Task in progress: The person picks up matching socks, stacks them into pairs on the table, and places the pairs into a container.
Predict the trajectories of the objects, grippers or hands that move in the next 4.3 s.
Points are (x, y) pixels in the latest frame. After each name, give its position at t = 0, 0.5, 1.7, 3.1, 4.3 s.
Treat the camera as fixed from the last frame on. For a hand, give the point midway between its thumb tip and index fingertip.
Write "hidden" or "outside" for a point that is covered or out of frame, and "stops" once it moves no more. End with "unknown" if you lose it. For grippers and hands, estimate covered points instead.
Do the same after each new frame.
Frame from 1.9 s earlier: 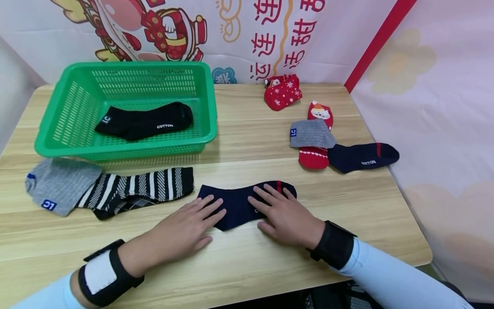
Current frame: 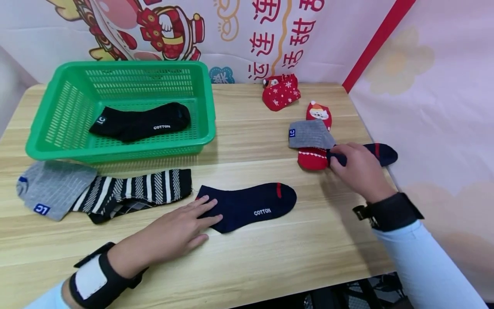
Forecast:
navy sock with red toe stripe: (363, 153) (360, 154) (341, 164) (246, 178) (242, 192)
right hand: (324, 159) (328, 159) (333, 159) (246, 174) (265, 192)

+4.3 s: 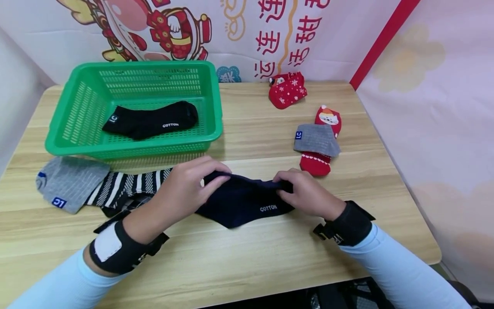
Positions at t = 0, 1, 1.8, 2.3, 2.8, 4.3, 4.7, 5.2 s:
navy sock with red toe stripe: (247, 187) (249, 194) (247, 199) stops
left hand: (226, 177) (214, 211) (206, 207) (207, 209) (223, 209) (235, 218) (229, 214) (233, 214)
right hand: (270, 188) (284, 181) (283, 201) (283, 206) (267, 198) (250, 212) (257, 208) (258, 200)

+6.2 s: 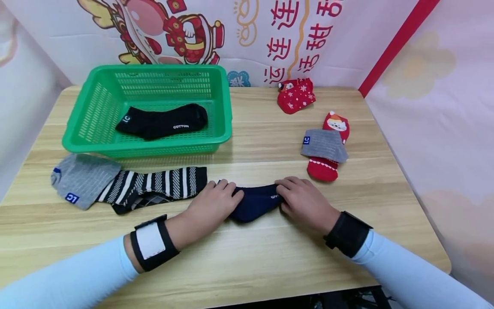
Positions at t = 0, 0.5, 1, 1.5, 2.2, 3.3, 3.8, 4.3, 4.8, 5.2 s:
navy sock with red toe stripe: (255, 207) (256, 205) (218, 155) (167, 115) (160, 119) (161, 122) (162, 121) hidden hidden hidden
navy sock with red toe stripe: (255, 202) (256, 201) (218, 150) (165, 109) (159, 114) (160, 117) (160, 117) (164, 116) stops
left hand: (231, 196) (220, 192) (176, 144) (125, 100) (121, 106) (125, 123) (126, 126) (134, 99) (191, 133) (223, 167)
right hand: (275, 197) (284, 191) (253, 142) (198, 105) (188, 109) (186, 117) (187, 116) (200, 83) (299, 113) (312, 136)

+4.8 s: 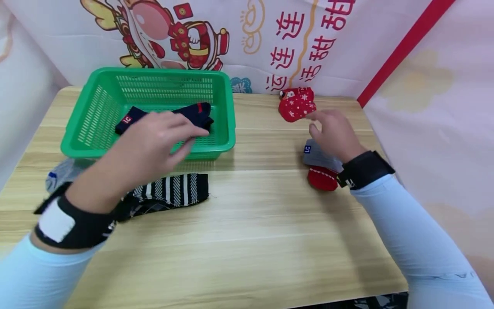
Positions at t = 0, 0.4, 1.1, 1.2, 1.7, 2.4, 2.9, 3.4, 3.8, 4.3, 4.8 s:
gray sock with blue logo: (317, 156) (317, 154) (320, 155) (317, 156) (289, 183) (273, 199) (264, 206) (255, 215) (254, 212) (255, 212) (259, 212)
left hand: (199, 141) (229, 176) (245, 186) (249, 181) (277, 164) (270, 183) (237, 177) (222, 194) (222, 201) (218, 201) (237, 207)
right hand: (303, 122) (314, 145) (313, 146) (310, 146) (280, 169) (268, 197) (277, 207) (272, 205) (277, 193) (291, 187) (278, 193)

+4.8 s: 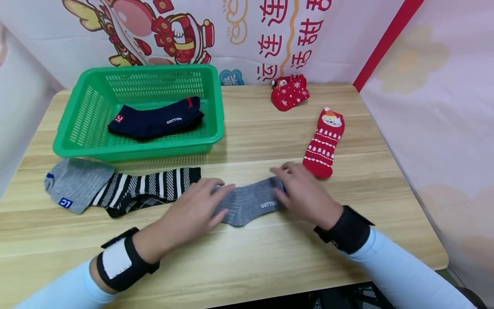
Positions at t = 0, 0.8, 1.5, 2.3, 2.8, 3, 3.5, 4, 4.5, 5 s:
gray sock with blue logo: (248, 203) (237, 205) stops
gray sock with blue logo: (78, 184) (78, 184) (78, 184) (81, 180) (55, 177) (28, 178) (60, 183) (161, 206) (209, 219) (224, 208)
left hand: (227, 199) (227, 218) (92, 175) (68, 171) (36, 171) (4, 171) (35, 164) (153, 184) (214, 200) (211, 197)
right hand: (269, 183) (266, 200) (245, 194) (246, 196) (246, 200) (245, 199) (245, 199) (229, 187) (217, 200) (241, 199)

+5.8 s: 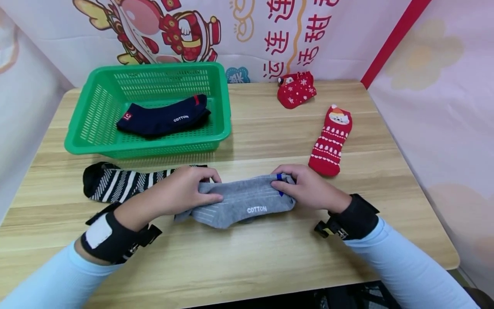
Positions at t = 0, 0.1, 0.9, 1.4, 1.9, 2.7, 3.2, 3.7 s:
gray sock with blue logo: (239, 200) (242, 198) (253, 197) stops
left hand: (218, 195) (220, 196) (224, 190) (224, 192) (223, 193) (246, 220) (239, 219) (244, 222)
right hand: (267, 183) (271, 183) (284, 176) (284, 175) (284, 178) (248, 206) (256, 202) (253, 206)

